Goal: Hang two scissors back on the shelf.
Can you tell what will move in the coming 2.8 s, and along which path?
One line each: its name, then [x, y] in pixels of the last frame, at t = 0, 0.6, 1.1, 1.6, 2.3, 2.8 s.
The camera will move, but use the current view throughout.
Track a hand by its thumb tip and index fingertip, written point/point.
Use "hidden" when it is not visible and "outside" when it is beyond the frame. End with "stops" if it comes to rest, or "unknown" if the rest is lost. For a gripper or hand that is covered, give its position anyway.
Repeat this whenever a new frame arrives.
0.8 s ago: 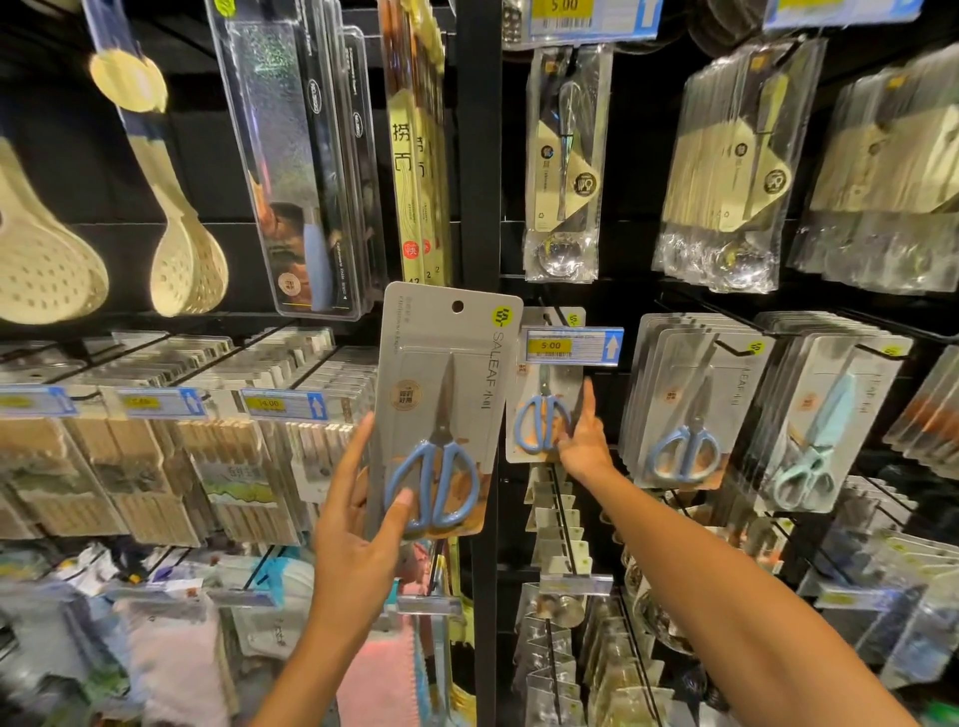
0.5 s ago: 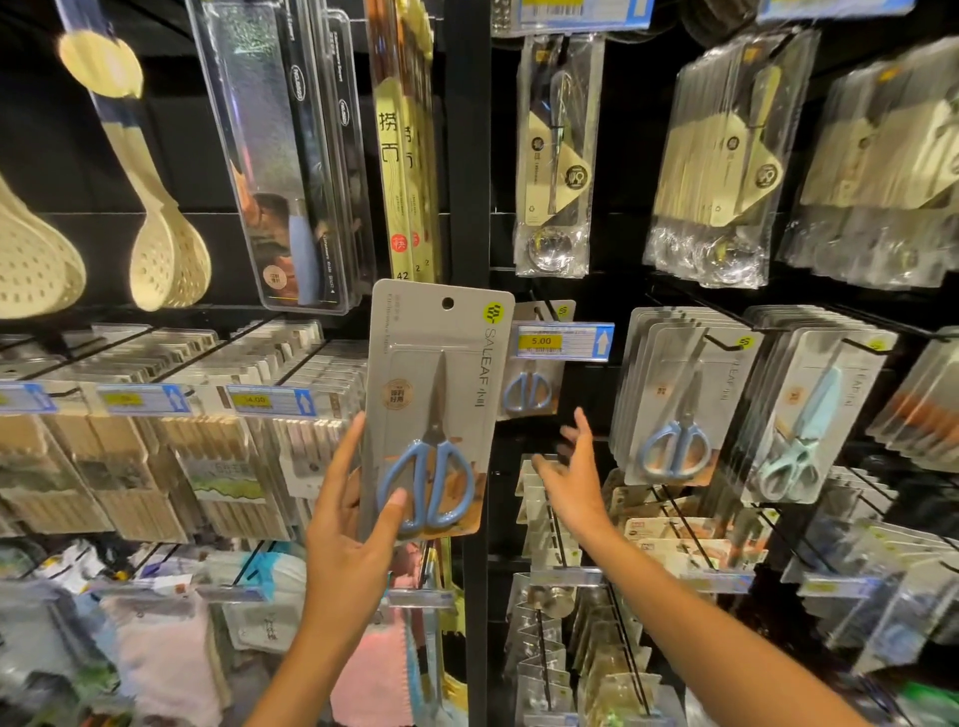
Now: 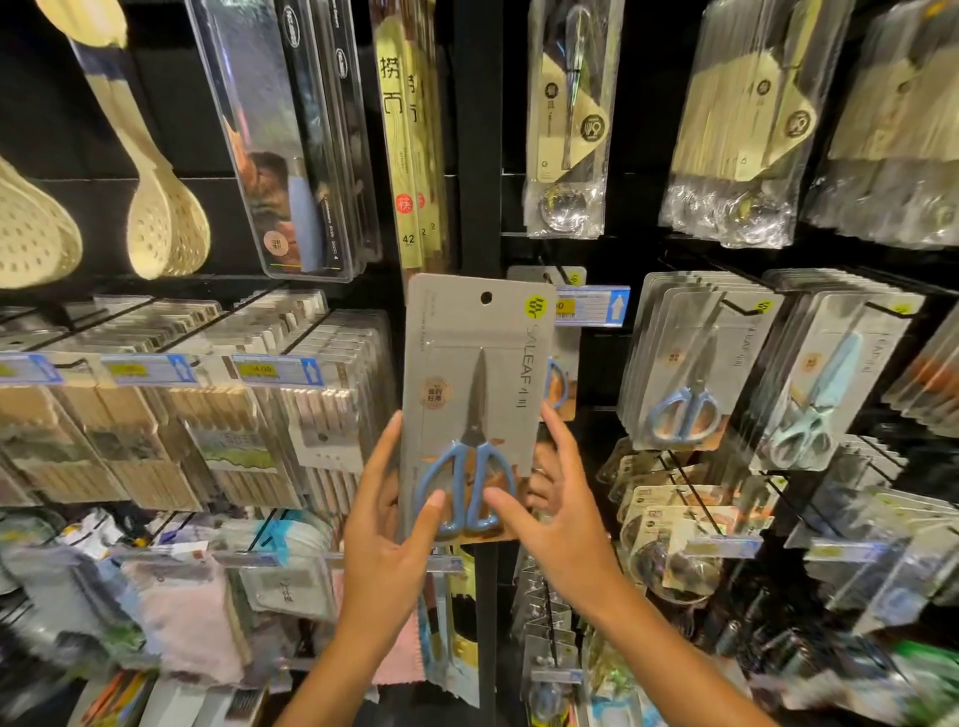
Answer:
blue-handled scissors in card pack: [477, 409] [587, 466] [575, 449] [563, 392] [555, 381] [551, 356]
left hand: [439, 489]/[390, 413] [472, 356]/[437, 287] [514, 242]/[478, 137] [504, 246]/[479, 147] stops
right hand: [488, 492]/[542, 402] [599, 535]/[651, 463] [591, 496]/[629, 435] [579, 440]/[620, 382] [574, 416]/[612, 354] [564, 386]/[591, 327]

